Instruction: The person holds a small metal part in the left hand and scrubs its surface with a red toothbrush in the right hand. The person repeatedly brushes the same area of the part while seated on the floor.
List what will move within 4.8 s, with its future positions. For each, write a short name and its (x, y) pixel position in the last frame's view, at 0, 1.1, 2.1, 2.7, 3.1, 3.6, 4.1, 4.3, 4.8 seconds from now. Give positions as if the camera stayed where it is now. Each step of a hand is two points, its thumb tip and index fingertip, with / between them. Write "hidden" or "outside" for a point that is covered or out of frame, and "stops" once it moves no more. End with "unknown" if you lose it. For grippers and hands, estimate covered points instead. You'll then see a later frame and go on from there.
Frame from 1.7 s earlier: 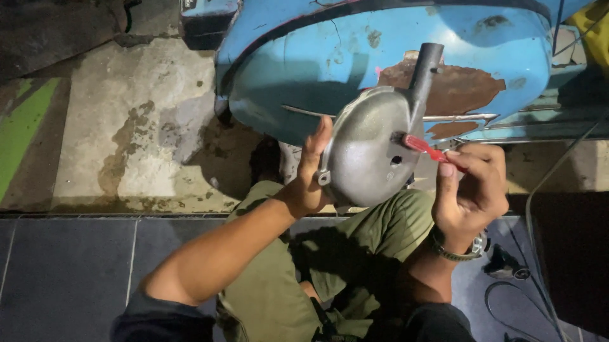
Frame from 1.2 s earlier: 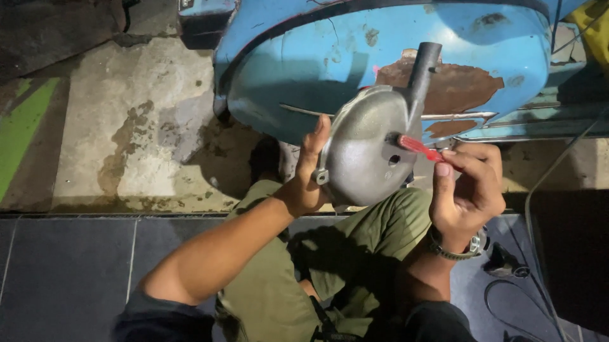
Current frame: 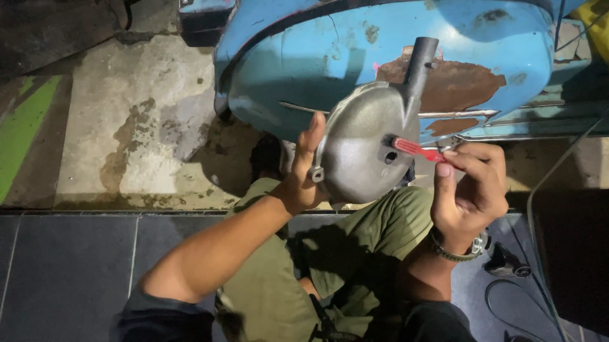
left hand: (356, 183)/(324, 123) (332, 169)/(322, 120) (342, 171)/(316, 119) (348, 171)/(322, 123) (336, 160)/(326, 123) (343, 167)/(323, 124) (311, 122)/(358, 117) (330, 158)/(337, 121) (323, 162)/(323, 125)

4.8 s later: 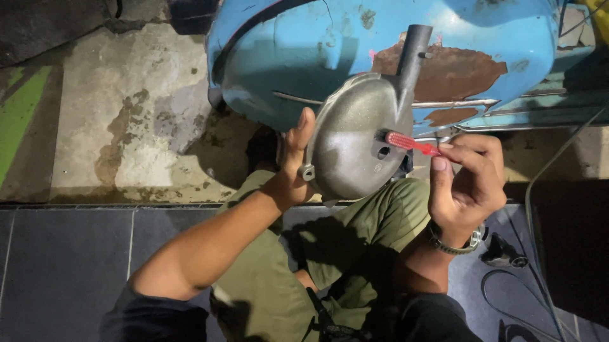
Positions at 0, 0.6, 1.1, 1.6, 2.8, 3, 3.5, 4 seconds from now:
left hand: (318, 157)/(317, 118) (314, 143)/(326, 114) (324, 157)/(315, 113) (307, 117)/(335, 138) (314, 122)/(335, 141) (317, 130)/(336, 145) (312, 122)/(333, 140) (306, 124)/(332, 139)
right hand: (434, 154)/(444, 148) (433, 155)/(442, 147) (436, 153)/(446, 147) (435, 149)/(444, 144) (432, 150)/(435, 141) stops

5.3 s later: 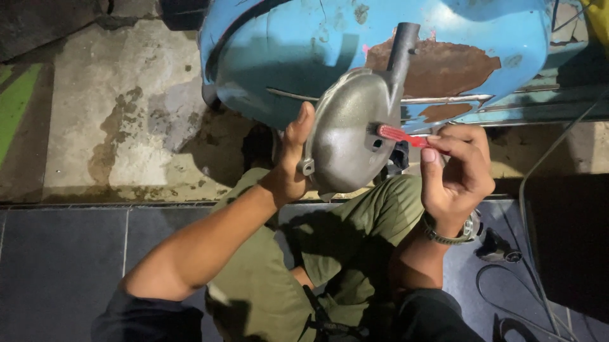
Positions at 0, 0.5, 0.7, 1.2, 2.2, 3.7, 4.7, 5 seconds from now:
left hand: (302, 115)/(340, 131) (307, 125)/(336, 133) (301, 109)/(337, 128) (297, 129)/(338, 120) (304, 119)/(345, 126) (319, 156)/(309, 107) (301, 124)/(319, 136) (310, 127)/(334, 133)

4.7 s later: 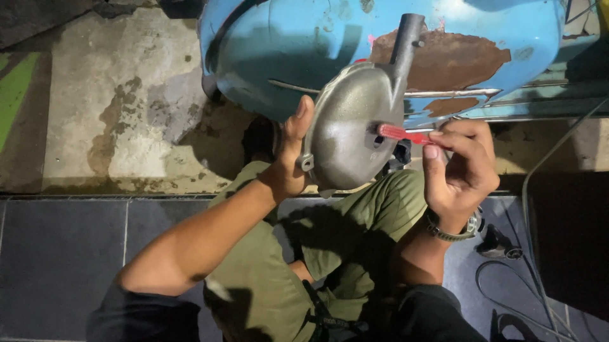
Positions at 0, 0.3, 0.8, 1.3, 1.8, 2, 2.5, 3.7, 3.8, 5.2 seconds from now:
left hand: (304, 119)/(322, 131) (313, 123)/(338, 128) (338, 148)/(317, 102) (318, 127)/(329, 131) (339, 144)/(323, 102) (322, 128)/(336, 118) (341, 154)/(322, 108) (325, 133)/(328, 121) (341, 151)/(320, 109) (310, 113)/(334, 133)

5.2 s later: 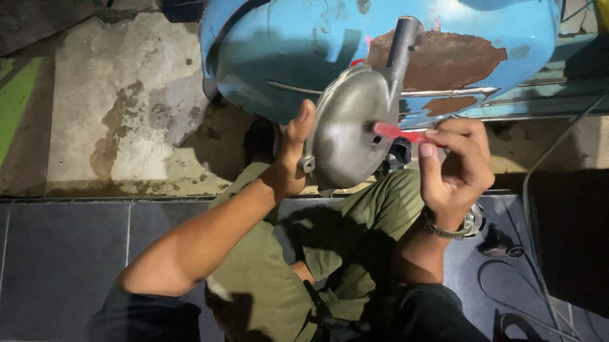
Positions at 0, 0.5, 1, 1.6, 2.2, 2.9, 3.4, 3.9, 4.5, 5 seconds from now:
left hand: (306, 113)/(330, 133) (306, 112)/(325, 137) (308, 123)/(331, 124) (319, 130)/(334, 108) (330, 148)/(314, 107) (304, 119)/(319, 134) (326, 139)/(314, 105) (322, 136)/(317, 102) (300, 124)/(326, 130) (317, 133)/(321, 100)

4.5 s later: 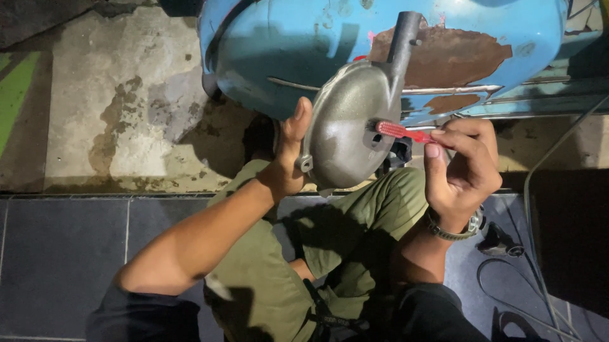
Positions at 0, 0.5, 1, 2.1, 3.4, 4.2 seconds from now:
left hand: (302, 122)/(327, 128) (319, 131)/(324, 98) (324, 136)/(321, 103) (325, 138)/(312, 100) (328, 140)/(330, 103) (318, 131)/(333, 107)
right hand: (427, 144)/(436, 136) (427, 142)/(436, 135) (425, 142)/(435, 135) (424, 145)/(432, 136) (418, 150)/(421, 139) (420, 147)/(422, 135)

